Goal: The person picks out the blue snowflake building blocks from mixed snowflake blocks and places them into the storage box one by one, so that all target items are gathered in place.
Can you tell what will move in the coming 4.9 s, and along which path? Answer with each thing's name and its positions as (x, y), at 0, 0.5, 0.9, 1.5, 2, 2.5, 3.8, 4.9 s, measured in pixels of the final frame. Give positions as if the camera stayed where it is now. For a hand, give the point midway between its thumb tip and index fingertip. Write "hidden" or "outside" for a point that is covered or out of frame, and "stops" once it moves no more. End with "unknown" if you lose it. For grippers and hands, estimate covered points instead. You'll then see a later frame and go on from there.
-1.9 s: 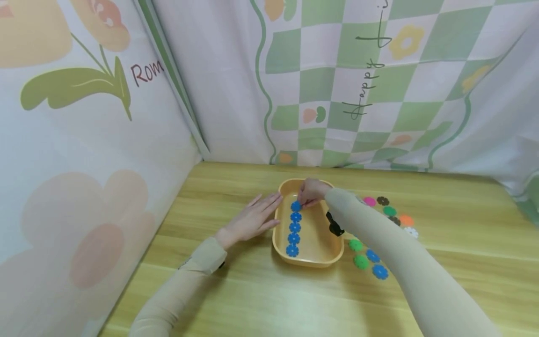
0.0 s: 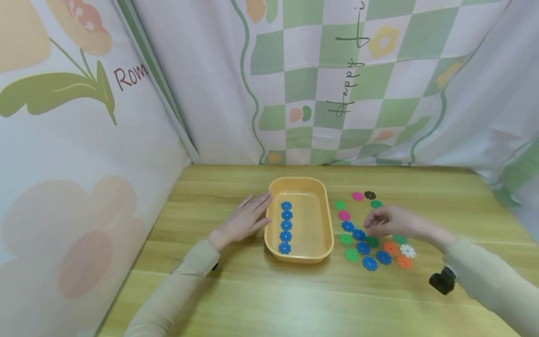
blue snowflake block: (383, 257) (383, 257) (383, 257) (382, 256) (378, 252) (360, 234) (303, 236) (302, 249)
right hand: (376, 231) (394, 253) (396, 257) (395, 257) (391, 248) (375, 230) (317, 230) (314, 239)

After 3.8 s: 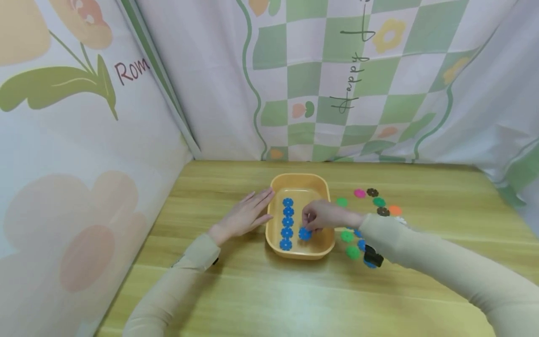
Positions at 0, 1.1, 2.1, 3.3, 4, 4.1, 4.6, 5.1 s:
blue snowflake block: (305, 233) (304, 246) stops
blue snowflake block: (371, 262) (371, 262) (371, 262) (371, 260) (367, 253) (366, 245) (341, 215) (305, 208)
right hand: (318, 228) (316, 236) (366, 231) (384, 262) (381, 250) (380, 243) (356, 214) (321, 208)

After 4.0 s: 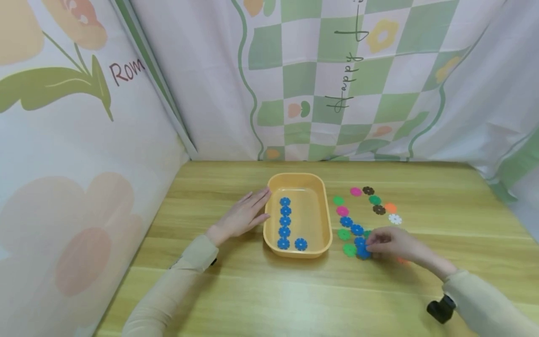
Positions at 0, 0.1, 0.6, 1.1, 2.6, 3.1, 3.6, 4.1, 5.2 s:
blue snowflake block: (363, 250) (362, 242) (337, 213) (302, 207) (301, 233) stops
right hand: (377, 248) (376, 241) (352, 212) (318, 206) (314, 227) (316, 219) (344, 208) (366, 230) (373, 245)

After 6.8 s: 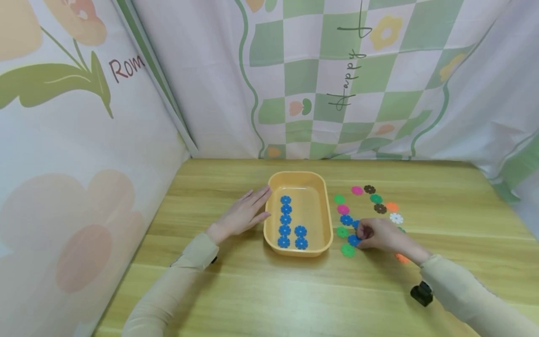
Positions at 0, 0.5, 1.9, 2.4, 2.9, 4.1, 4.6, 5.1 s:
blue snowflake block: (354, 241) (353, 241) (331, 201) (304, 202) (300, 212) (300, 220) stops
right hand: (369, 243) (366, 243) (345, 199) (319, 198) (314, 207) (316, 208) (336, 198) (361, 210)

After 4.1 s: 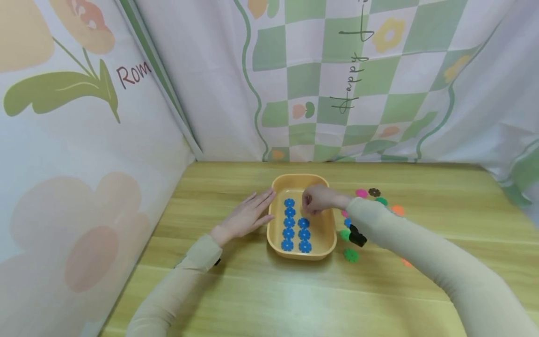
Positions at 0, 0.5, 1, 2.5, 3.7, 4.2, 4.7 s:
blue snowflake block: (363, 229) (363, 229) (363, 229) (363, 228) (334, 192) (308, 195) (301, 207)
right hand: (319, 211) (338, 201) (365, 213) (375, 226) (348, 189) (323, 193) (318, 203)

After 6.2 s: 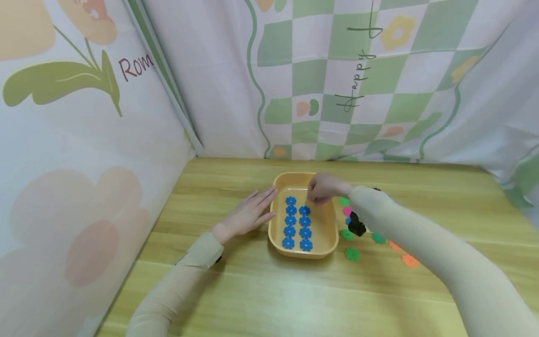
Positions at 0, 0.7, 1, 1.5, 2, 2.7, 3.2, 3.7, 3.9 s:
blue snowflake block: (349, 221) (349, 221) (349, 221) (352, 221) (352, 222) (354, 215) (343, 190) (318, 185) (310, 187)
right hand: (323, 200) (354, 203) (363, 215) (364, 223) (366, 224) (366, 210) (357, 188) (333, 183) (326, 184)

